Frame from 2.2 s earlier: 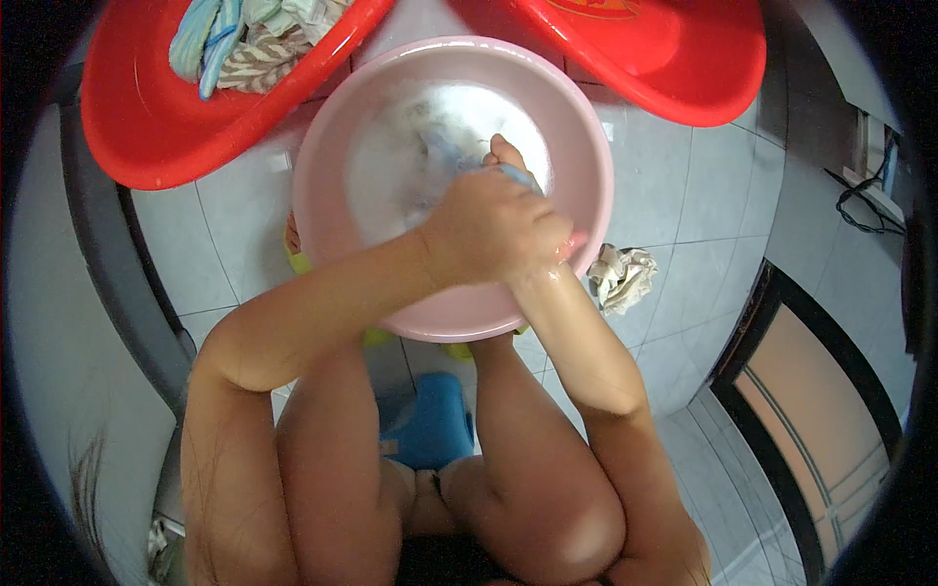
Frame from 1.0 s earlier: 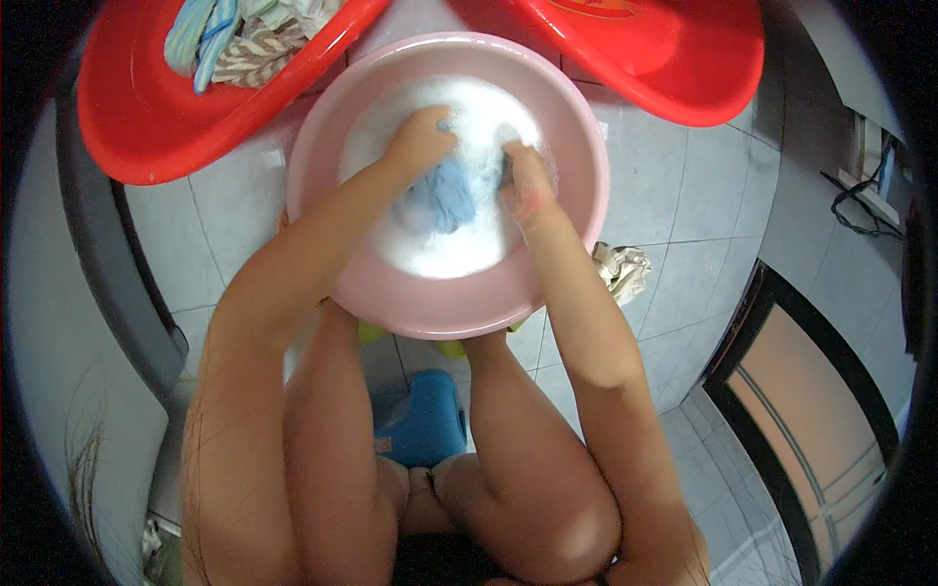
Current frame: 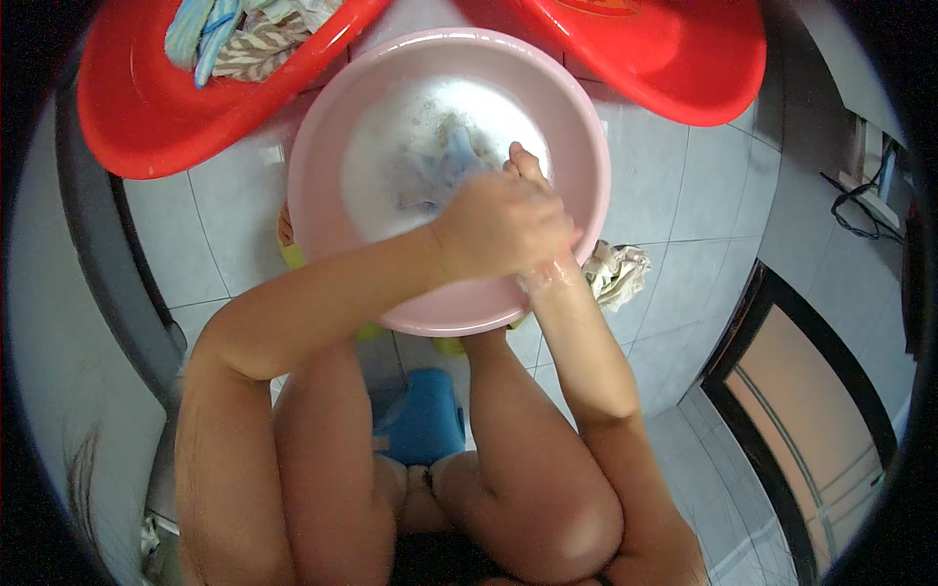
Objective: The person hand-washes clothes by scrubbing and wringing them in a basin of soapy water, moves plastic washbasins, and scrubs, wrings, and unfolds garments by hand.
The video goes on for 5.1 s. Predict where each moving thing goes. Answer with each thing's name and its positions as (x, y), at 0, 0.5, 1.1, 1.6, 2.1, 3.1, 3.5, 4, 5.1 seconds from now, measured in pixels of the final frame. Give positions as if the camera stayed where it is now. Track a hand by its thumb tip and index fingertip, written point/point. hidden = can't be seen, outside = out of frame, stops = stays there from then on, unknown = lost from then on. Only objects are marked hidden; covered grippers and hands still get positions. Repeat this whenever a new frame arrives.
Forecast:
light blue garment: (462, 176) (462, 234) (441, 194) (462, 173) (476, 214) (476, 214) (457, 197) (469, 181) (482, 176)
left hand: (524, 217)/(522, 208) (440, 211)/(452, 220) (441, 134)/(433, 109) (516, 206)/(507, 195) (506, 164)/(475, 166) (445, 190)/(448, 199) (469, 145)/(463, 126) (531, 229)/(512, 219) (532, 222)/(509, 217)
right hand: (503, 152)/(480, 157) (542, 197)/(525, 202) (490, 124)/(480, 128) (505, 137)/(476, 149) (502, 161)/(475, 170) (527, 187)/(522, 194) (495, 129)/(480, 142) (504, 152)/(473, 149) (533, 155)/(496, 161)

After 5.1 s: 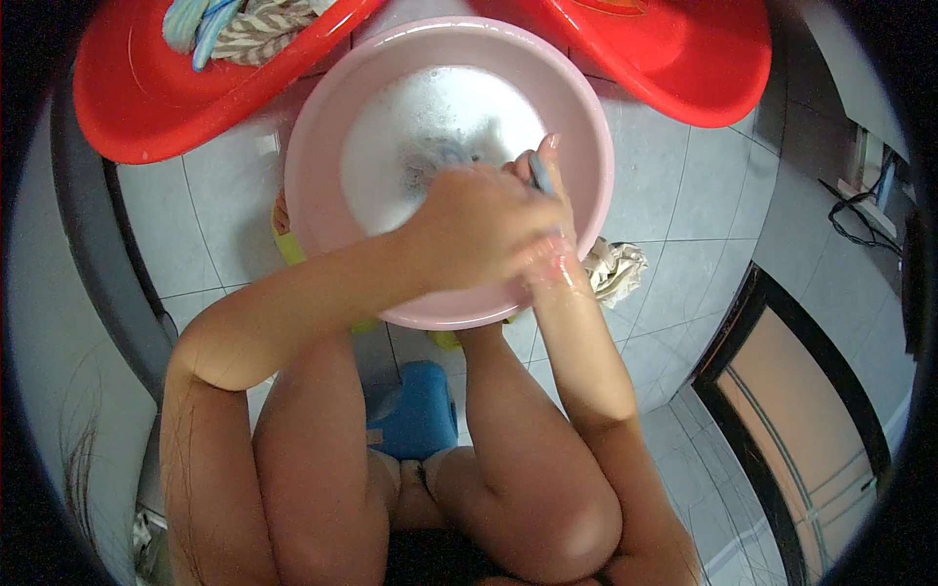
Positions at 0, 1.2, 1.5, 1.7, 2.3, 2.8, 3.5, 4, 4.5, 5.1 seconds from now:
light blue garment: (484, 168) (475, 208) (475, 207) (490, 212) (448, 174) (488, 156) (467, 164) (498, 184) (489, 216) (461, 163)
left hand: (533, 216)/(509, 210) (491, 189)/(503, 188) (470, 243)/(481, 196) (433, 215)/(449, 171) (430, 120)/(418, 115) (516, 219)/(508, 201) (524, 183)/(501, 182) (453, 192)/(443, 197) (452, 228)/(467, 228) (475, 149)/(466, 120)
right hand: (535, 150)/(497, 155) (545, 182)/(519, 185) (534, 193)/(498, 168) (553, 232)/(530, 180) (477, 139)/(481, 141) (507, 134)/(477, 126) (503, 160)/(467, 163) (549, 166)/(538, 142) (537, 206)/(543, 175) (491, 139)/(483, 137)

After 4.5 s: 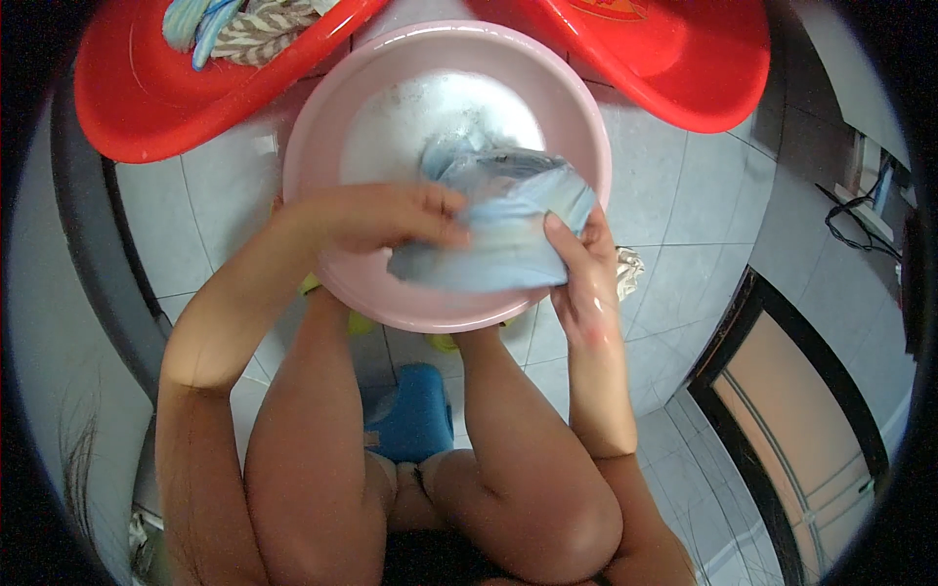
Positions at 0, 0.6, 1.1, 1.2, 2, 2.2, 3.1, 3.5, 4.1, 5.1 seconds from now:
light blue garment: (495, 220) (468, 165) (472, 168) (471, 205) (484, 188) (468, 175) (438, 184) (478, 166) (465, 206) (459, 163)
left hand: (459, 230)/(473, 231) (482, 151)/(475, 122) (513, 225)/(504, 211) (509, 184)/(497, 181) (461, 171)/(453, 189) (479, 218)/(479, 210) (437, 135)/(430, 142) (502, 163)/(497, 146) (513, 165)/(502, 169) (528, 198)/(513, 192)
right hand: (544, 211)/(550, 180) (499, 142)/(490, 139) (510, 179)/(473, 168) (494, 168)/(460, 163) (536, 200)/(536, 166) (510, 242)/(508, 205) (491, 154)/(492, 163) (499, 119)/(471, 130) (501, 143)/(470, 165) (516, 155)/(484, 166)

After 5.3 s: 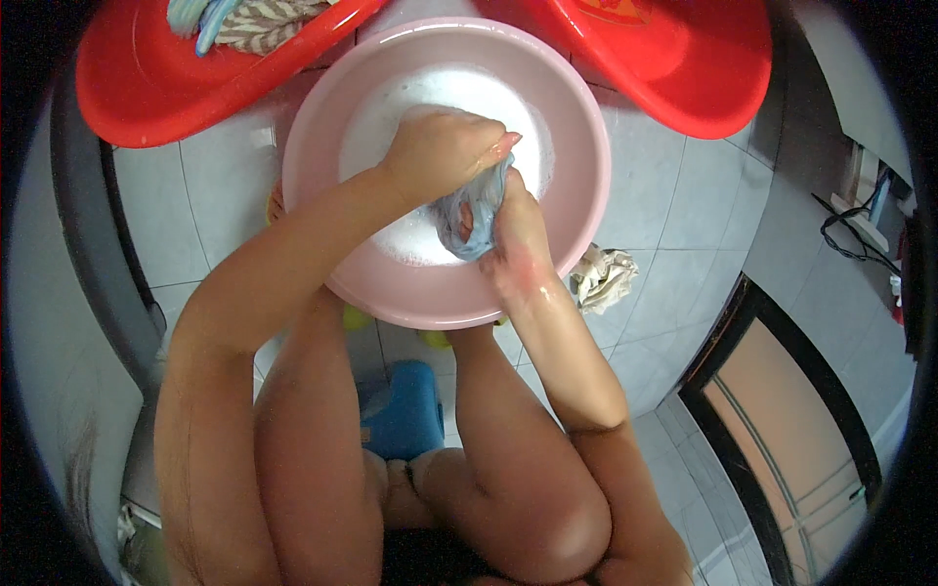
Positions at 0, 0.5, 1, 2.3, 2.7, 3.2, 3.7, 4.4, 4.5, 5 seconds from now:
light blue garment: (472, 205) (475, 210) (473, 169) (476, 201) (450, 161) (463, 207) (482, 186) (497, 241) (492, 219) (506, 241)
left hand: (498, 150)/(477, 152) (435, 200)/(437, 201) (475, 139)/(466, 124) (431, 187)/(432, 180) (424, 107)/(423, 91) (503, 165)/(499, 164) (444, 119)/(444, 136) (529, 374)/(524, 352) (495, 285)/(492, 270) (516, 277)/(520, 230)
right hand: (502, 160)/(469, 172) (549, 179)/(531, 182) (504, 119)/(482, 124) (519, 212)/(528, 178) (504, 120)/(493, 126) (510, 139)/(460, 147) (553, 161)/(514, 160) (487, 196)/(458, 192) (490, 214)/(462, 205) (534, 171)/(475, 178)

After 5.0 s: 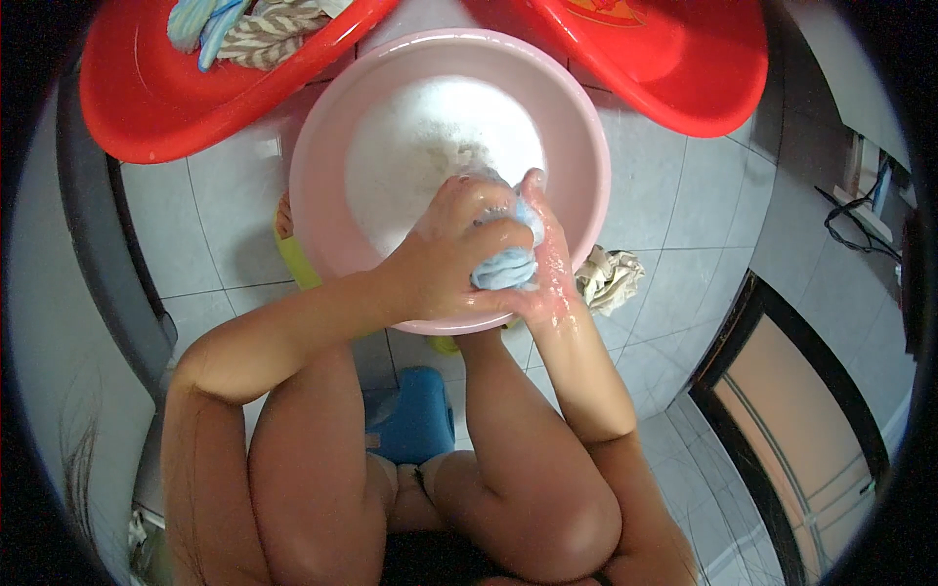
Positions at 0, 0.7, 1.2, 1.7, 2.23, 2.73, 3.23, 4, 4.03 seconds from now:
light blue garment: (504, 246) (498, 243) outside hidden outside (517, 410) (450, 423) stops
pink basin: (450, 182) (450, 182) (450, 182) (450, 182) (450, 182) (450, 182) (452, 169) (442, 201) (440, 210)
left hand: (514, 281)/(517, 235) (509, 240)/(506, 213) (527, 398)/(553, 338) outside (552, 454)/(597, 358) (479, 214)/(476, 205) (439, 247)/(442, 214) (441, 290)/(442, 258) (440, 294)/(440, 262)
right hand: (529, 177)/(472, 185) (529, 190)/(485, 186) (644, 344)/(563, 274) (661, 512)/(634, 444) (581, 449)/(582, 366) (563, 357)/(562, 243) (488, 227)/(480, 186) (463, 277)/(447, 292) (465, 275)/(448, 291)

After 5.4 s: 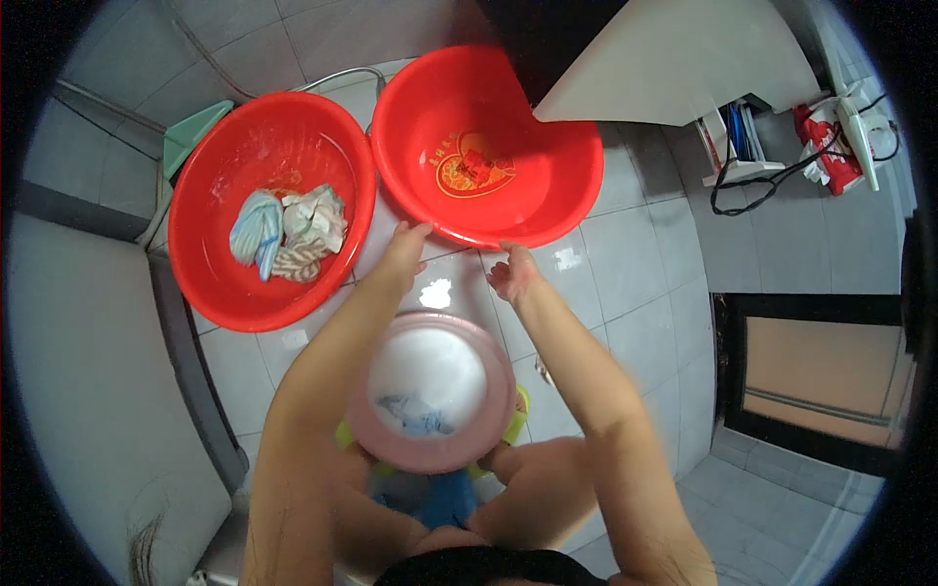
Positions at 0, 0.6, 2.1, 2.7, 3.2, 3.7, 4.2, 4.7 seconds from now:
empty red basin with yellow print: (484, 151) (493, 170) (133, 348) (139, 404) (175, 419) (198, 422) (228, 453) (228, 453)
left hand: (428, 229)/(408, 223) (458, 212)/(460, 222) (132, 507)/(143, 516) (199, 548)/(195, 548) (257, 568)/(245, 566) (265, 560)/(251, 564) (195, 547)/(163, 537) (252, 305)/(251, 288)
right hand: (494, 242)/(488, 254) (552, 249)/(548, 259) (228, 455)/(231, 450) (182, 424)/(184, 429) (202, 407)/(184, 412) (197, 424)/(175, 429) (186, 436)/(158, 459) (261, 282)/(250, 280)

